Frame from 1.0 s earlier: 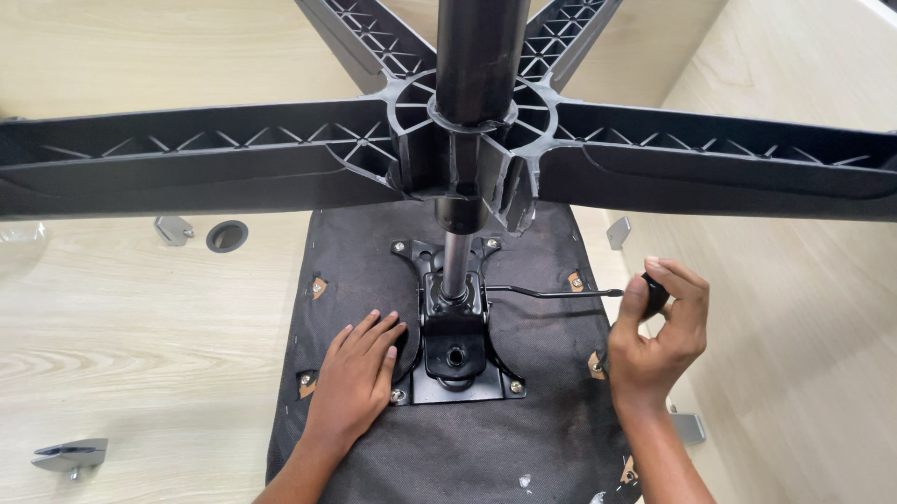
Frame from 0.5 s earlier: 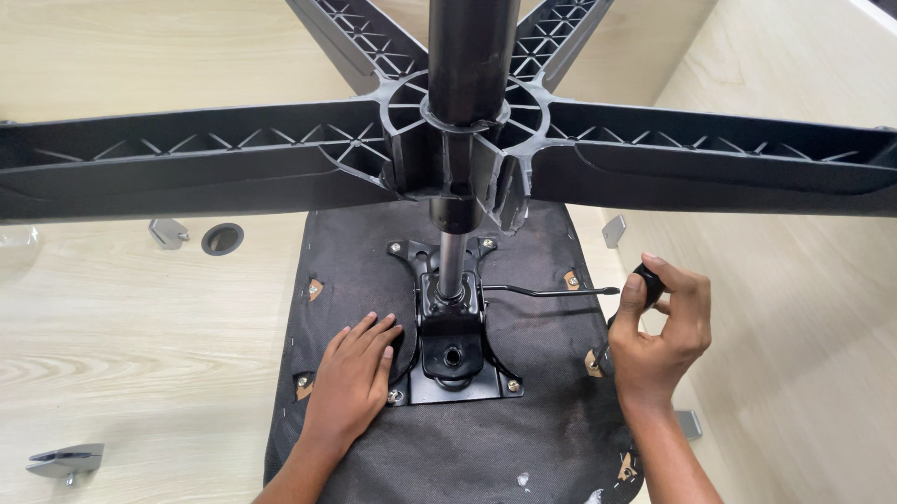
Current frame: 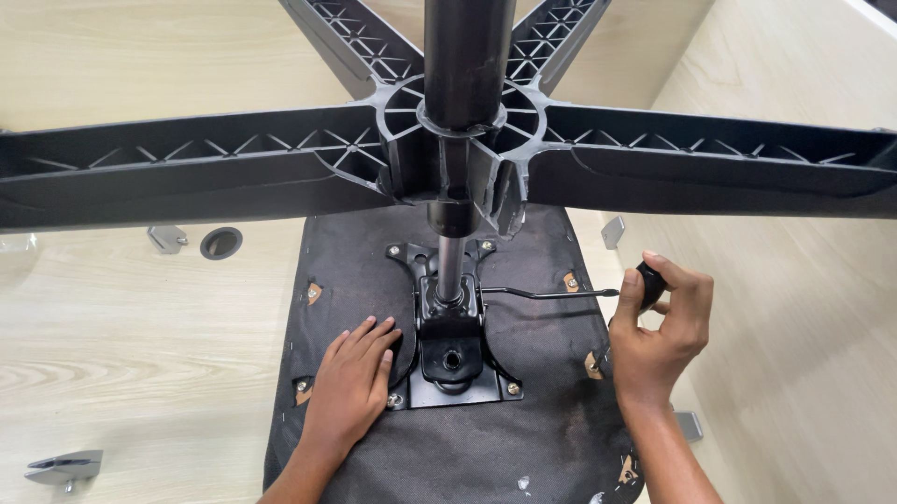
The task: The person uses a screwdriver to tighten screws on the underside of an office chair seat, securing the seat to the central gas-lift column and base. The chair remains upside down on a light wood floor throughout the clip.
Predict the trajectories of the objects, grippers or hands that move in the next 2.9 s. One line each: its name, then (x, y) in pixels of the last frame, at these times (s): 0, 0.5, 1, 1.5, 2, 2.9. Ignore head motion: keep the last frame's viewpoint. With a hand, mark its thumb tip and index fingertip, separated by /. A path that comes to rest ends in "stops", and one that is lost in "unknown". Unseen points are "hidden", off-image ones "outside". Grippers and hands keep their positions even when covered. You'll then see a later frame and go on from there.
black-handled screwdriver: (646, 288) (585, 289) (484, 331) (514, 334) (518, 328) (518, 328)
left hand: (387, 351)/(395, 331) (387, 350)/(391, 323) (386, 349)/(390, 321) (388, 349)/(388, 318) (409, 386)/(394, 336) (412, 384)/(393, 335)
right hand: (631, 267)/(645, 256) (568, 272)/(586, 253) (466, 323)/(477, 303) (502, 318)/(510, 312) (483, 372)/(506, 322) (484, 372)/(507, 324)

